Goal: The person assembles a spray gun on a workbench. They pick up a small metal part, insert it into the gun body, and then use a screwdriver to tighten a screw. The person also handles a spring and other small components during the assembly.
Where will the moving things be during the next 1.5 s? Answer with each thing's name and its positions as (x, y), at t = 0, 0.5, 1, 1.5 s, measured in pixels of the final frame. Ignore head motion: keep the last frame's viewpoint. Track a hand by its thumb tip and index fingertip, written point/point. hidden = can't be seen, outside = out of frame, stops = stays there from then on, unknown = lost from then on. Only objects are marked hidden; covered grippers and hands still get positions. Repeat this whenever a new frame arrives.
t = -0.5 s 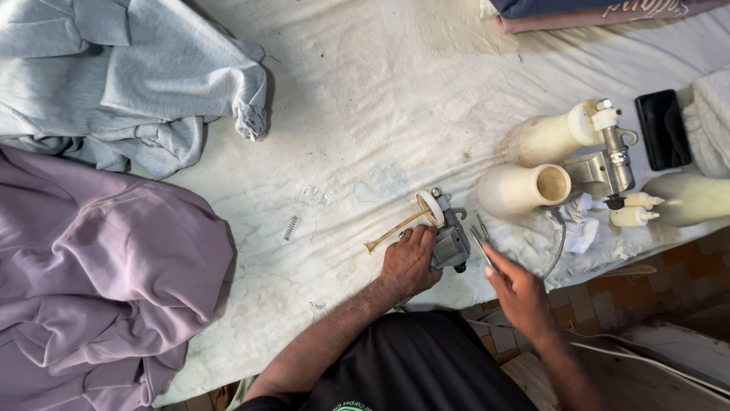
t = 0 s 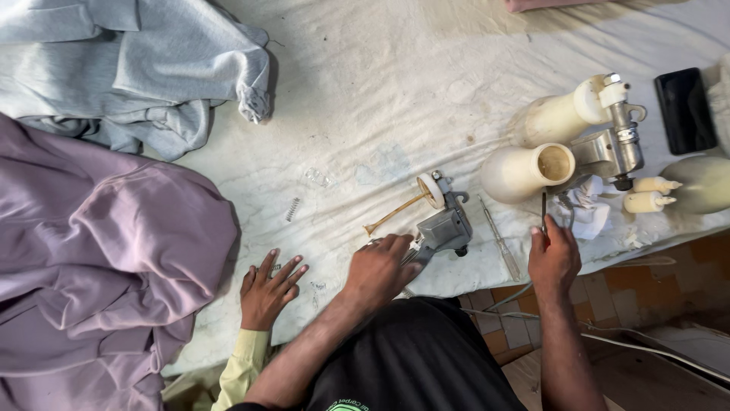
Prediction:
red-handled screwdriver: (544, 223) (532, 228) stops
left hand: (416, 270)/(407, 237) (244, 278)/(244, 262) (269, 263)/(259, 248) (269, 280)/(258, 262)
right hand: (532, 230)/(546, 216) (519, 235)/(538, 218) (481, 261)/(480, 253) (496, 248)/(493, 256)

